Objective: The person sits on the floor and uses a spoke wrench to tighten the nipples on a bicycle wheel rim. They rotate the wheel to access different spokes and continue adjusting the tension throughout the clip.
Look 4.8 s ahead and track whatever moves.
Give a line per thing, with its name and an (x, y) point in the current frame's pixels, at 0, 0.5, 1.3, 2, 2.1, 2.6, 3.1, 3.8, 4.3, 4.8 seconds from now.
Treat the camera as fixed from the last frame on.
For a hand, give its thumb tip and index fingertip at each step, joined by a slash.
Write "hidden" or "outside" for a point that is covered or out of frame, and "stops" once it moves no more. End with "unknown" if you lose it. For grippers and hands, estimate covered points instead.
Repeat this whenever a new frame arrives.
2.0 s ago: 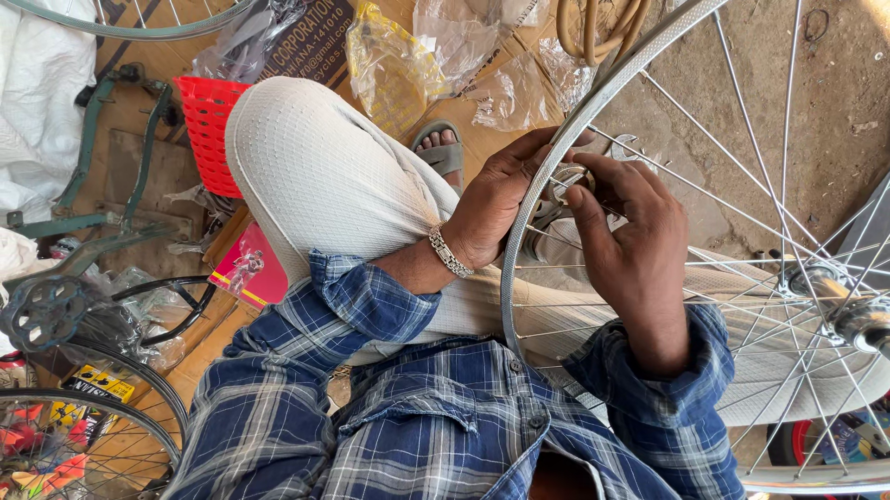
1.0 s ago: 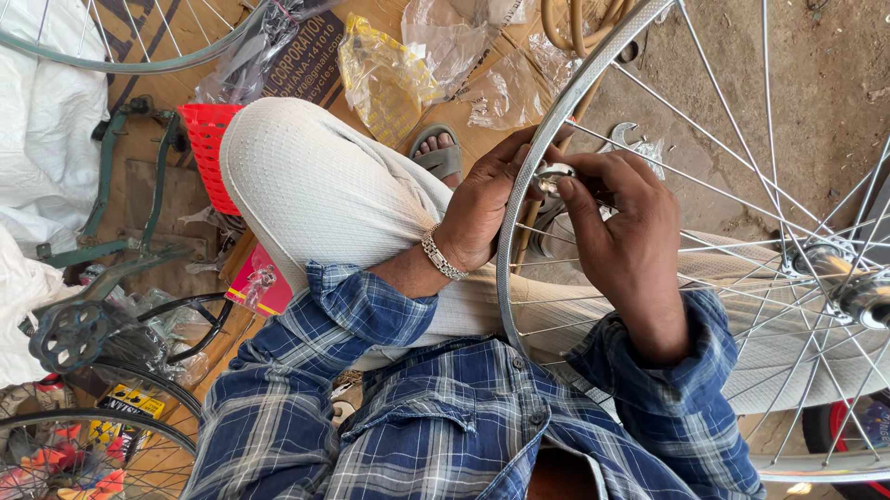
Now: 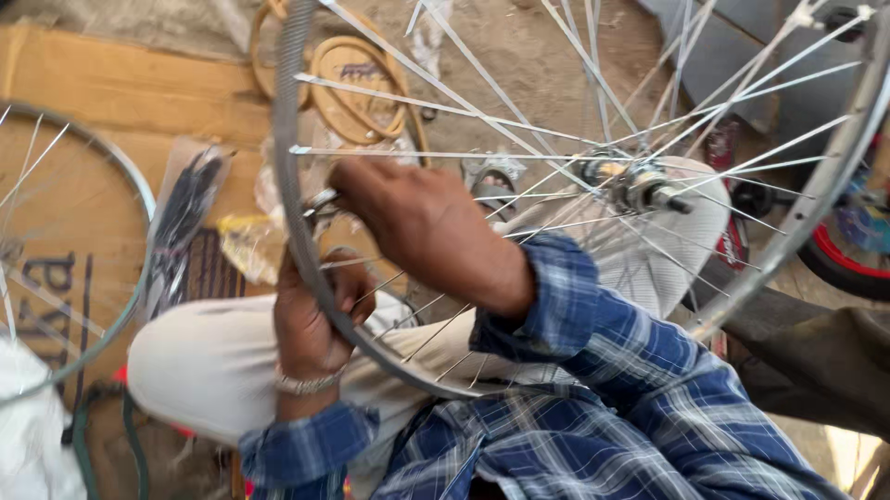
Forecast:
silver spoked bicycle wheel: (626, 183) (531, 183) (570, 171) (533, 146) (514, 130) (546, 180) (521, 171) (524, 173) (531, 163) (526, 169)
round metal spoke wrench: (325, 206) (299, 270) (310, 272) (427, 211) (437, 196) (329, 242) (318, 247) (319, 252) (321, 244) (315, 251)
left hand: (317, 259)/(319, 230) (291, 269)/(289, 225) (305, 269)/(306, 236) (407, 195)/(425, 175) (414, 176)/(431, 157) (319, 220)/(333, 194) (303, 230)/(313, 204) stops
right hand: (338, 198)/(350, 185) (313, 271)/(323, 256) (323, 262)/(327, 252) (427, 245)/(426, 194) (430, 231)/(433, 181) (331, 269)/(322, 222) (318, 274)/(307, 230) (320, 279)/(307, 230) (322, 269)/(309, 228) (328, 264)/(329, 252)

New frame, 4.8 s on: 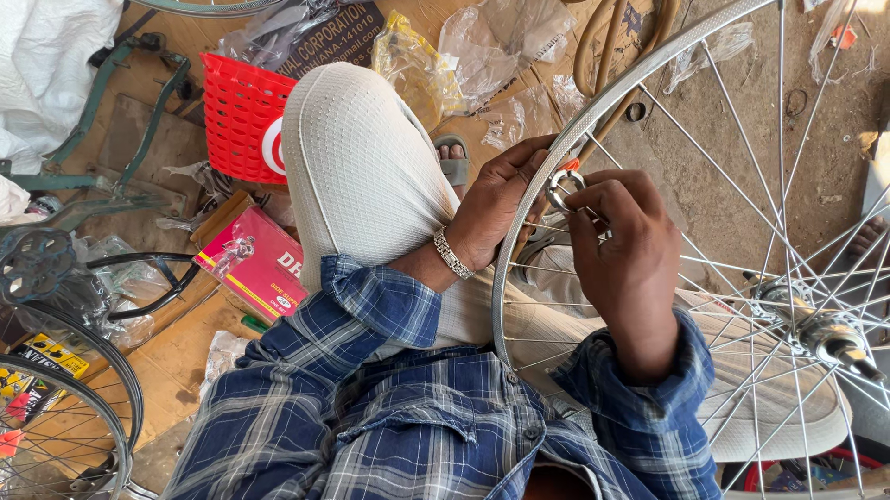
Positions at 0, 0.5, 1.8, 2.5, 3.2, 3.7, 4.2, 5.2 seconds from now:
left hand: (544, 157)/(565, 142) (542, 156)/(563, 147) (544, 160)/(564, 151) (548, 163)/(568, 151) stops
right hand: (564, 210)/(574, 203) (561, 198)/(589, 188) (557, 210)/(583, 202) (580, 204)/(595, 176) (570, 204)/(597, 192) (590, 227)/(587, 216) (579, 219)/(593, 199) (555, 225)/(596, 174)

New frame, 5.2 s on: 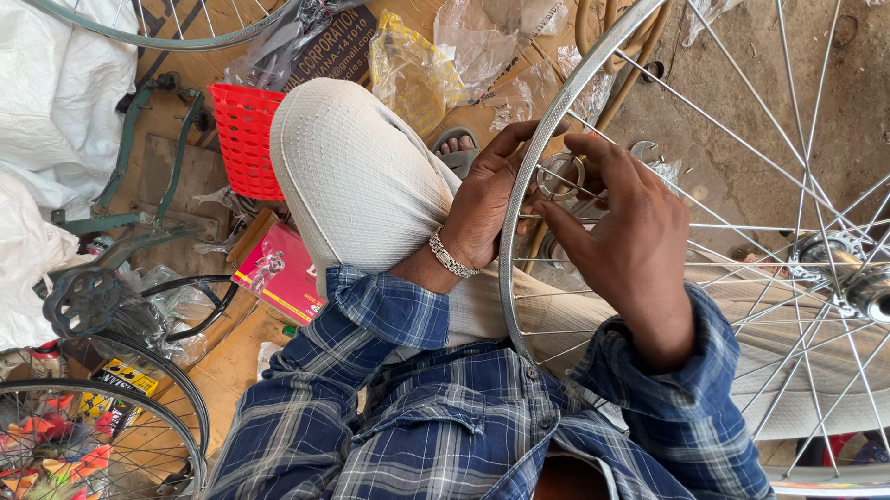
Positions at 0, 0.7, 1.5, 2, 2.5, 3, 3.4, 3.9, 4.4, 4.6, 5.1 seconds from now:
silver spoked bicycle wheel: (848, 275) (846, 278) (864, 316) (850, 292) (847, 281) (850, 286) (854, 294) (852, 299) (853, 296) (857, 294) (860, 293)
round metal spoke wrench: (560, 176) (564, 180) (751, 180) (616, 168) (604, 167) (608, 172) (603, 171) (597, 173) (600, 180) (601, 175) (595, 181)
left hand: (533, 143)/(555, 127) (536, 150)/(560, 129) (563, 172)/(598, 207) (568, 160)/(587, 185) (567, 156)/(586, 184) (566, 159)/(582, 186) (564, 160)/(583, 189) (562, 163)/(587, 180) (562, 164)/(587, 185) (560, 163)/(582, 187) (560, 159)/(579, 189)
right hand: (541, 202)/(575, 143) (578, 165)/(583, 159) (758, 195)/(776, 190) (627, 176)/(647, 170) (611, 180)/(626, 170) (614, 186)/(626, 178) (598, 189)/(619, 186) (597, 190)/(613, 181) (602, 184)/(638, 169) (578, 205)/(627, 151) (594, 191)/(629, 173)

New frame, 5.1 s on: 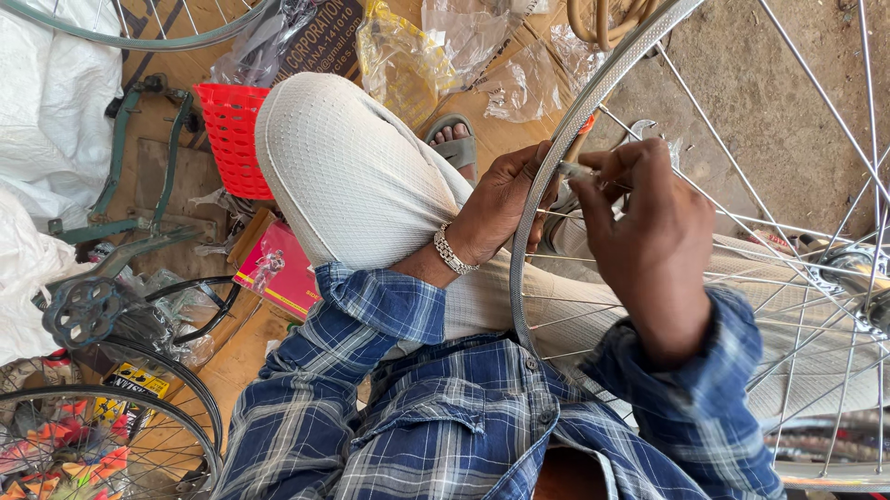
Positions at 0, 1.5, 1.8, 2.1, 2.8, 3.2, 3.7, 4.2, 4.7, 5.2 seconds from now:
right hand: (578, 182)/(613, 162) (572, 178)/(611, 169) (558, 206)/(607, 140) (575, 187)/(602, 179) (573, 190)/(598, 171) (557, 206)/(602, 138) (577, 175)/(611, 162) (563, 198)/(595, 165) (588, 172)/(608, 149) (566, 185)/(591, 171)

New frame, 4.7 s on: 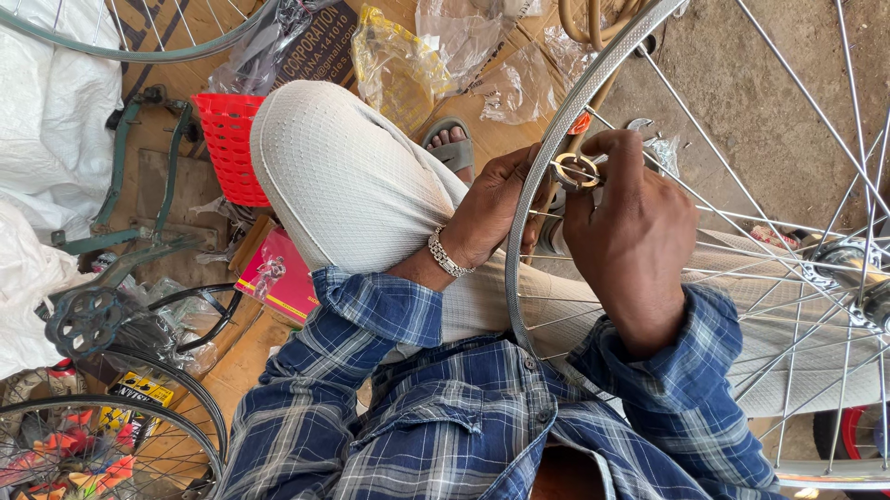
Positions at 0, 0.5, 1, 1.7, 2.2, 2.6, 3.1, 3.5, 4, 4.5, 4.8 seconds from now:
silver spoked bicycle wheel: (854, 281) (855, 279) (857, 279) outside (876, 297) (870, 313) (868, 302) (868, 302) (864, 292) stops
round metal spoke wrench: (576, 171) (574, 168) (575, 171) (608, 158) (618, 159) (624, 140) (617, 171) (571, 170) (573, 170) (568, 169) (564, 169)
left hand: (535, 155)/(562, 176) (536, 156)/(560, 178) (535, 156)/(561, 173) (556, 166)/(584, 171) (537, 179)/(526, 242) (546, 161)/(554, 207) (546, 156)/(571, 182) (544, 156)/(581, 140) (547, 149)/(578, 163) (547, 152)/(583, 156) (547, 151)/(579, 165)
right hand: (582, 173)/(601, 150) (560, 186)/(584, 172) (587, 176)/(602, 154) (600, 175)/(629, 150) (629, 163)/(640, 156) (627, 146)/(645, 136) (641, 163)/(651, 153) (576, 176)/(586, 160) (573, 181)/(584, 165) (573, 177)/(585, 164) (569, 179)/(577, 161)

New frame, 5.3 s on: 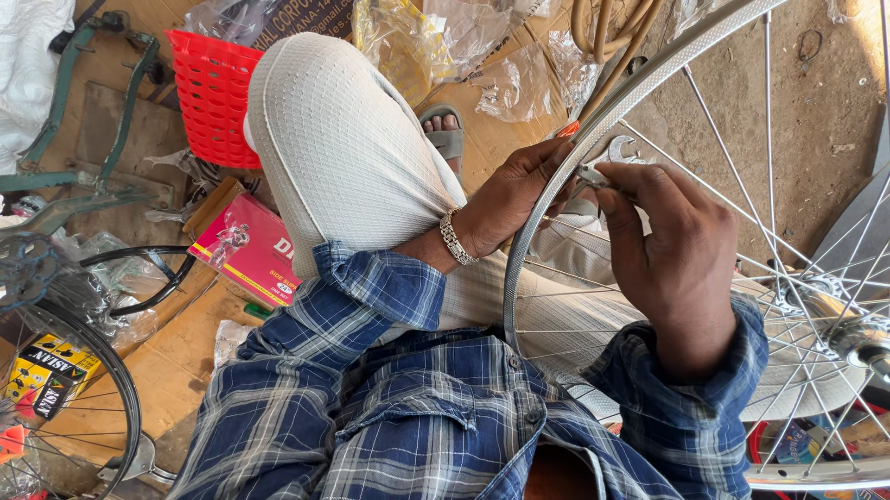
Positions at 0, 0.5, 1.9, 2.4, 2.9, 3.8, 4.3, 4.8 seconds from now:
silver spoked bicycle wheel: (840, 322) (840, 324) (861, 322) (861, 330) (861, 328) (861, 336) (884, 328) outside
round metal spoke wrench: (591, 176) (600, 181) (599, 178) (604, 181) (606, 176) (608, 181) (616, 169) (686, 136)
left hand: (565, 151)/(588, 171) (556, 155)/(579, 153) (552, 235)/(566, 154) (561, 235)/(571, 160) (557, 237)/(570, 150) (563, 240)/(571, 149) (569, 229)/(577, 149) (622, 194)/(631, 111)
right hand: (594, 186)/(604, 178) (605, 178)/(625, 178) (598, 181)/(620, 179) (601, 194)/(631, 188) (595, 205)/(616, 197) (604, 195)/(613, 205) (611, 170)/(640, 177) (660, 166)/(690, 166)

